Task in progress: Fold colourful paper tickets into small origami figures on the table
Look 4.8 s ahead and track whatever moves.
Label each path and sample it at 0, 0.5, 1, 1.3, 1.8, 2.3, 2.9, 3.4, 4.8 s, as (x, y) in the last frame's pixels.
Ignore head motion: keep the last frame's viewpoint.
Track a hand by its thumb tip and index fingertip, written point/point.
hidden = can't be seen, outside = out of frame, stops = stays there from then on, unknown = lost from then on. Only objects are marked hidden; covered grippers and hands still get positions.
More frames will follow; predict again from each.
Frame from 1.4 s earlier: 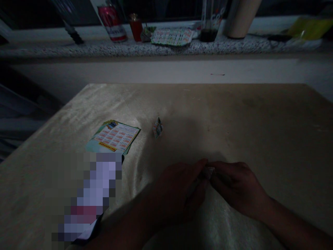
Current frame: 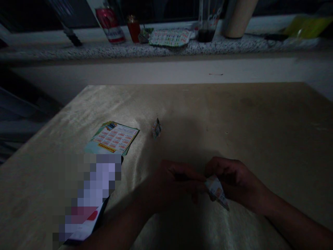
folded colourful paper ticket: (216, 190) (216, 193) (219, 194) (217, 187) (212, 185) (206, 184) (205, 174) stops
left hand: (208, 188)/(206, 186) (212, 192)/(206, 186) (214, 193)/(203, 189) (209, 188)/(202, 186) (201, 191)/(211, 188) (206, 198)/(204, 189) (201, 185)/(203, 179) (210, 196)/(198, 160) (200, 179)/(199, 171)
right hand: (207, 187)/(211, 184) (205, 189)/(214, 189) (203, 189)/(218, 187) (212, 179)/(221, 174) (207, 180)/(212, 172) (214, 193)/(205, 186) (208, 185)/(208, 175) (206, 181)/(211, 172) (209, 184)/(208, 193)

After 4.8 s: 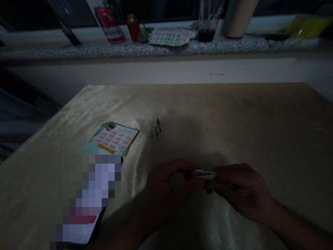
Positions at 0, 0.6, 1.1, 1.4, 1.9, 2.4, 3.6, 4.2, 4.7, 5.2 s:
folded colourful paper ticket: (204, 175) (206, 178) (205, 181) (208, 179) (206, 178) (205, 177) (209, 177) (209, 178) (211, 183) (209, 184)
left hand: (201, 181)/(200, 173) (199, 178)/(201, 176) (199, 173)/(201, 178) (203, 176)/(205, 181) (203, 176)/(208, 181) (202, 174)/(205, 176) (207, 182)/(212, 186) (206, 181)/(209, 183) (209, 190)/(219, 194) (208, 191)/(212, 197)
right hand: (210, 185)/(209, 194) (209, 188)/(213, 199) (209, 192)/(213, 203) (214, 181)/(216, 196) (209, 179)/(207, 195) (209, 181)/(204, 176) (211, 180)/(204, 178) (212, 180)/(209, 184) (214, 185)/(213, 193) (212, 184)/(213, 194)

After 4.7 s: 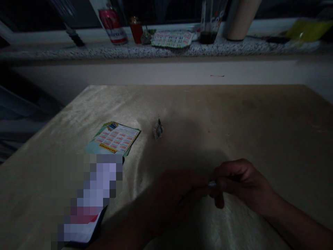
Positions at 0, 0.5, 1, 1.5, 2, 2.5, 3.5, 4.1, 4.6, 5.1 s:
folded colourful paper ticket: (212, 184) (210, 185) (219, 194) (221, 200) (212, 193) (208, 189) hidden hidden hidden (206, 187)
left hand: (210, 191)/(220, 195) (209, 192)/(212, 198) (216, 191)/(212, 217) (219, 206)/(215, 218) (214, 201)/(203, 217) (214, 197)/(195, 210) (207, 192)/(197, 207) (206, 186)/(194, 204) (206, 185)/(193, 204) (206, 194)/(195, 209)
right hand: (215, 185)/(214, 194) (213, 185)/(214, 195) (220, 187)/(223, 206) (220, 191)/(226, 213) (212, 196)/(222, 213) (210, 199)/(229, 212) (205, 201)/(221, 213) (209, 193)/(228, 209) (208, 194)/(226, 206) (208, 192)/(222, 207)

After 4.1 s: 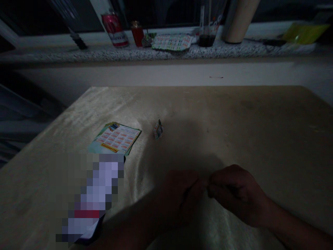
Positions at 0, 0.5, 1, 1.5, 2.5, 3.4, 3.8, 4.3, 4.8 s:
folded colourful paper ticket: hidden hidden (204, 185) (205, 184) (207, 179) stops
left hand: (205, 183)/(193, 201) (205, 183)/(192, 201) (205, 192)/(194, 206) (207, 190)/(196, 205) (206, 186)/(199, 203) (202, 175)/(198, 188) (201, 181)/(199, 187) (197, 177)/(203, 169) (200, 185)/(205, 179)
right hand: (207, 190)/(226, 206) (207, 191)/(224, 203) (207, 190)/(220, 204) (207, 190)/(223, 204) (210, 184)/(215, 203) (214, 173)/(213, 190) (212, 171)/(215, 188) (213, 179)/(212, 173) (215, 185)/(212, 180)

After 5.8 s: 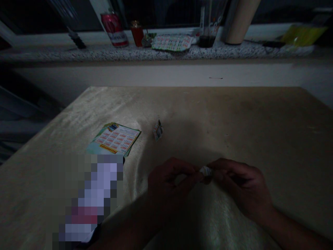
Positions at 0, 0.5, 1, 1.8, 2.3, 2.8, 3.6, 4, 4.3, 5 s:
folded colourful paper ticket: (206, 173) (205, 175) (205, 187) (210, 190) (208, 178) (206, 176) (205, 177) (208, 189) (206, 193) (209, 186)
left hand: (200, 176)/(196, 174) (205, 178)/(210, 189) (204, 179)/(204, 193) (210, 184)/(200, 206) (205, 179)/(190, 197) (199, 170)/(191, 188) (201, 176)/(201, 187) (207, 179)/(206, 195) (204, 179)/(198, 196) (203, 178)/(204, 190)
right hand: (210, 174)/(208, 176) (209, 178)/(209, 192) (207, 189)/(210, 205) (210, 188)/(215, 210) (211, 189)/(229, 204) (208, 184)/(218, 196) (204, 185)/(212, 197) (207, 192)/(216, 210) (204, 196)/(214, 213) (201, 197)/(211, 206)

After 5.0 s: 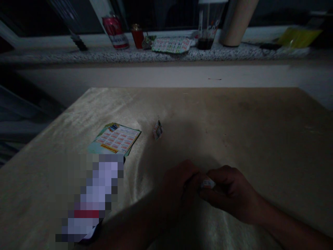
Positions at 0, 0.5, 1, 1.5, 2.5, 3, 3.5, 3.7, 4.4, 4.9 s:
folded colourful paper ticket: (207, 184) (198, 183) (206, 181) (206, 188) (205, 176) (208, 170) (217, 169) (220, 169) (223, 176) (212, 183)
left hand: (201, 176)/(202, 188) (198, 165)/(197, 182) (202, 180)/(205, 181) (202, 179)/(202, 183) (193, 168)/(195, 173) (190, 167)/(193, 170) (196, 174)/(198, 177) (200, 179)/(203, 181) (219, 200)/(219, 194) (220, 192)/(216, 198)
right hand: (199, 195)/(209, 203) (205, 180)/(201, 172) (208, 180)/(208, 189) (205, 181)/(209, 192) (210, 169)/(205, 173) (218, 164)/(211, 161) (229, 157)/(223, 159) (231, 156)/(226, 158) (228, 161)/(225, 162) (217, 171)/(215, 169)

